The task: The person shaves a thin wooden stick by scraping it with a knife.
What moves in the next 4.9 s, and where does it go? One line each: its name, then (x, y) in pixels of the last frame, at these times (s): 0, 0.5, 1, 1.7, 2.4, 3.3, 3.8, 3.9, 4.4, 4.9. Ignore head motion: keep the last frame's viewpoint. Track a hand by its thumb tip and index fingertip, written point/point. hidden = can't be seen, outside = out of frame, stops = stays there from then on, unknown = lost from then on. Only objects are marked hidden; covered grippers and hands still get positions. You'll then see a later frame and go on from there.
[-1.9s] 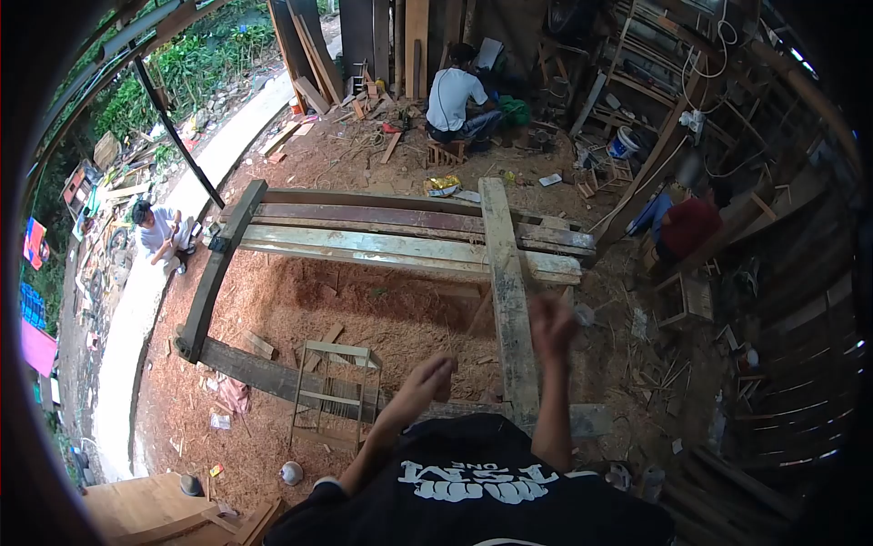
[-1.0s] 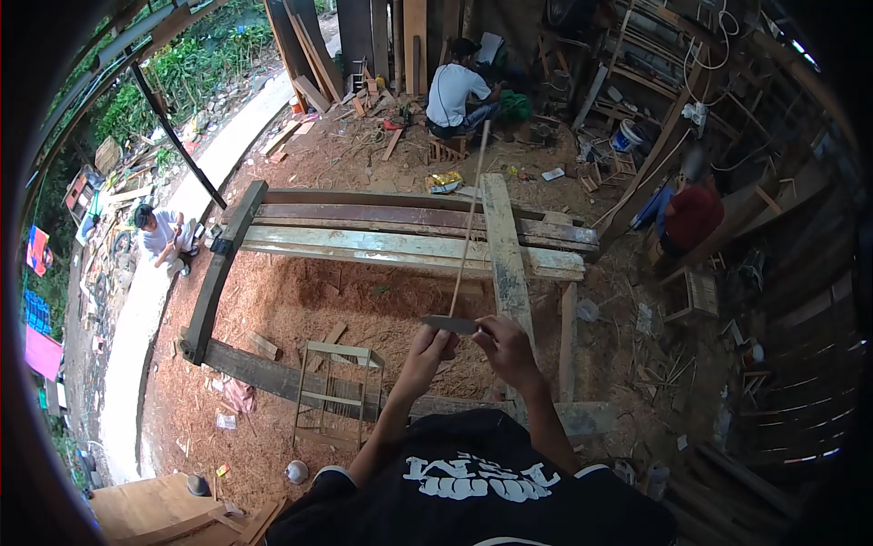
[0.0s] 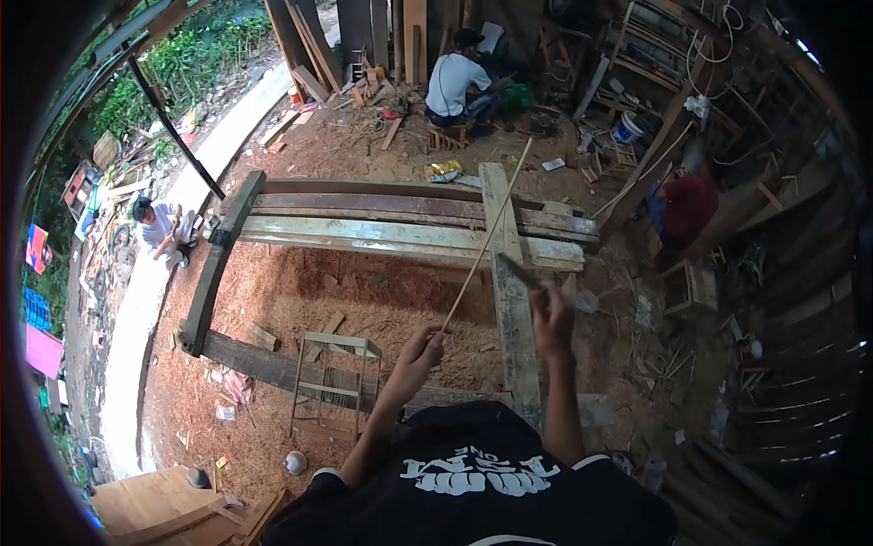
thin wooden stick: (486, 243) (496, 231) (501, 238) (451, 233) (465, 237) (439, 233) (494, 241) (499, 246) (451, 283) (452, 230)
knife with dark handle: (524, 276) (448, 320) (450, 331) (509, 274) (443, 326) (479, 317) (445, 332) (445, 337) (504, 278) (487, 304)
left hand: (441, 336)/(450, 336) (452, 323)/(459, 324) (457, 338)/(465, 330) (427, 328)/(435, 336) (440, 329)/(448, 335) (424, 322)/(433, 327) (451, 341)/(458, 332) (449, 344)/(457, 336) (420, 361)/(428, 357) (429, 328)/(438, 326)
right hand: (533, 291)/(538, 293) (462, 332)/(471, 322) (463, 341)/(474, 329) (518, 290)/(528, 293) (456, 339)/(467, 328) (486, 330)/(493, 328) (457, 346)/(472, 334) (458, 350)/(472, 334) (514, 295)/(531, 295) (495, 322)/(505, 317)

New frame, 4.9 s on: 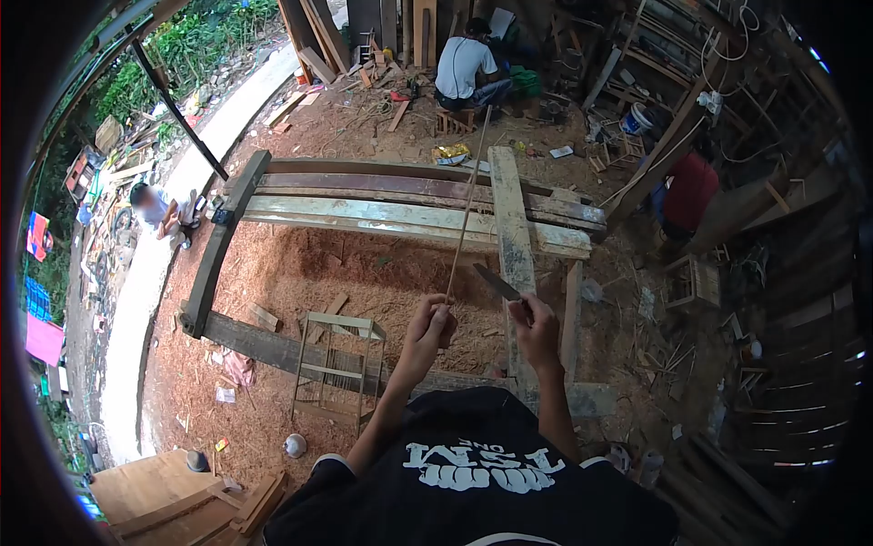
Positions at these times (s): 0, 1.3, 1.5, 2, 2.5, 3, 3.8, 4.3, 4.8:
thin wooden stick: (468, 209) (474, 248) (479, 231) (510, 219) (503, 247) (476, 213) (510, 237) (494, 263) (491, 252)
knife with dark handle: (501, 285) (539, 258) (501, 279) (463, 304) (542, 263) (491, 291) (456, 323) (522, 264) (502, 284)
left hand: (442, 309)/(450, 307) (441, 345)/(450, 346) (445, 324)/(455, 322) (467, 304)/(475, 304) (460, 332)/(465, 340) (452, 300)/(460, 302) (464, 327)/(471, 332) (456, 337)/(460, 348) (445, 334)/(453, 342)
right hand: (509, 304)/(517, 300) (550, 276)/(562, 277) (512, 295)/(518, 291) (474, 320)/(485, 305) (530, 278)/(535, 274) (503, 306)/(505, 300) (471, 336)/(481, 324) (518, 289)/(525, 288) (509, 298)/(520, 296)

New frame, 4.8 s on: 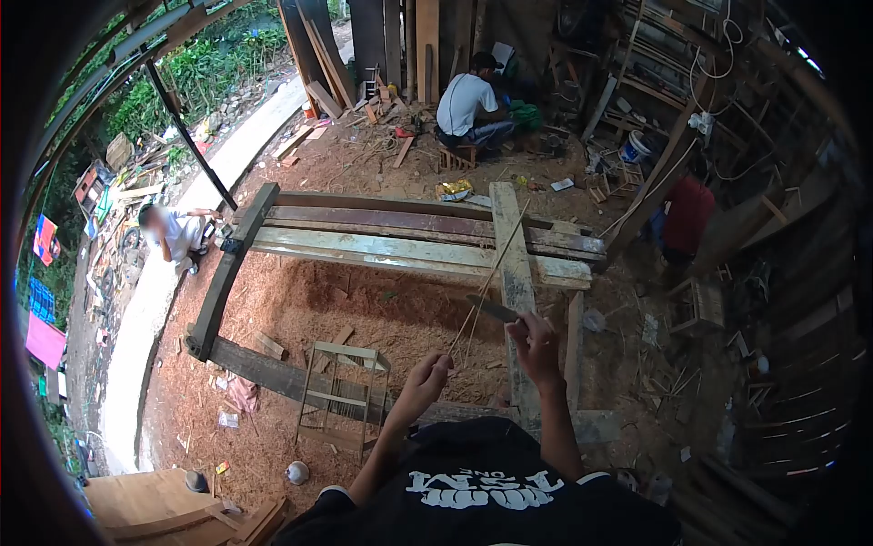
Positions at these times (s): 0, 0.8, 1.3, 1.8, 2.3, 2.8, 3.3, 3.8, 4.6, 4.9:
thin wooden stick: (488, 283) (484, 276) (493, 279) (500, 297) (455, 272) (493, 281) (487, 316) (500, 308) (481, 328) (476, 319)
knife with dark handle: (499, 313) (498, 301) (478, 325) (484, 320) (500, 307) (459, 336) (517, 308) (458, 351) (514, 297) (519, 286)
left hand: (446, 359)/(453, 367) (443, 349)/(452, 358) (463, 332)/(472, 336) (464, 346)/(469, 349) (435, 326)/(447, 331) (458, 341)/(469, 343) (453, 368)/(458, 375) (454, 362)/(458, 372) (445, 369)/(447, 379) (443, 359)/(444, 371)
right hand: (505, 325)/(517, 324) (508, 315)/(525, 309) (489, 338)/(505, 328) (497, 330)/(512, 321) (508, 323)/(519, 325) (467, 349)/(481, 344) (516, 325)/(529, 322) (480, 351)/(496, 345) (522, 312)/(528, 320) (510, 306)/(525, 316)

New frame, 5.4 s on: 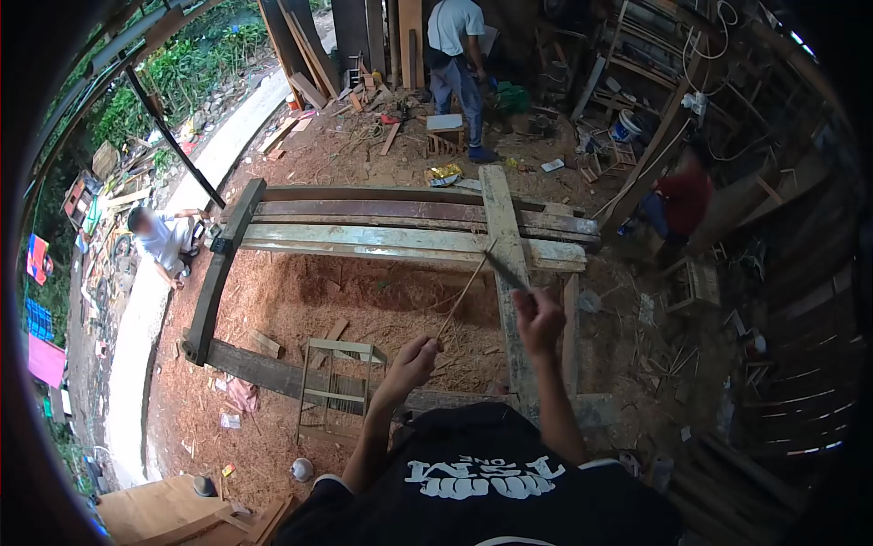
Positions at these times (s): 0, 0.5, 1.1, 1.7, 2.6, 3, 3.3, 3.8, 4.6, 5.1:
thin wooden stick: (465, 291) (458, 260) (460, 308) (464, 294) (504, 292) (485, 309) (455, 263) (475, 242) (488, 258) (503, 272)
knife with dark handle: (510, 276) (486, 317) (535, 270) (503, 324) (453, 358) (525, 279) (508, 277) (485, 294) (451, 327) (451, 345)
left hand: (433, 343)/(441, 353) (444, 323)/(454, 318) (432, 369)/(442, 359) (445, 359)/(450, 337) (463, 365)/(467, 343) (446, 372)/(455, 352) (431, 338)/(439, 321) (447, 318)/(454, 296) (456, 327)/(464, 314) (457, 347)/(464, 327)
right hand: (514, 292)/(525, 295) (495, 335)/(507, 331) (542, 286)/(551, 288) (504, 345)/(503, 346) (469, 371)/(481, 353) (534, 298)/(541, 297) (517, 295)/(529, 294) (495, 306)/(505, 298) (465, 344)/(478, 327) (465, 357)/(480, 336)

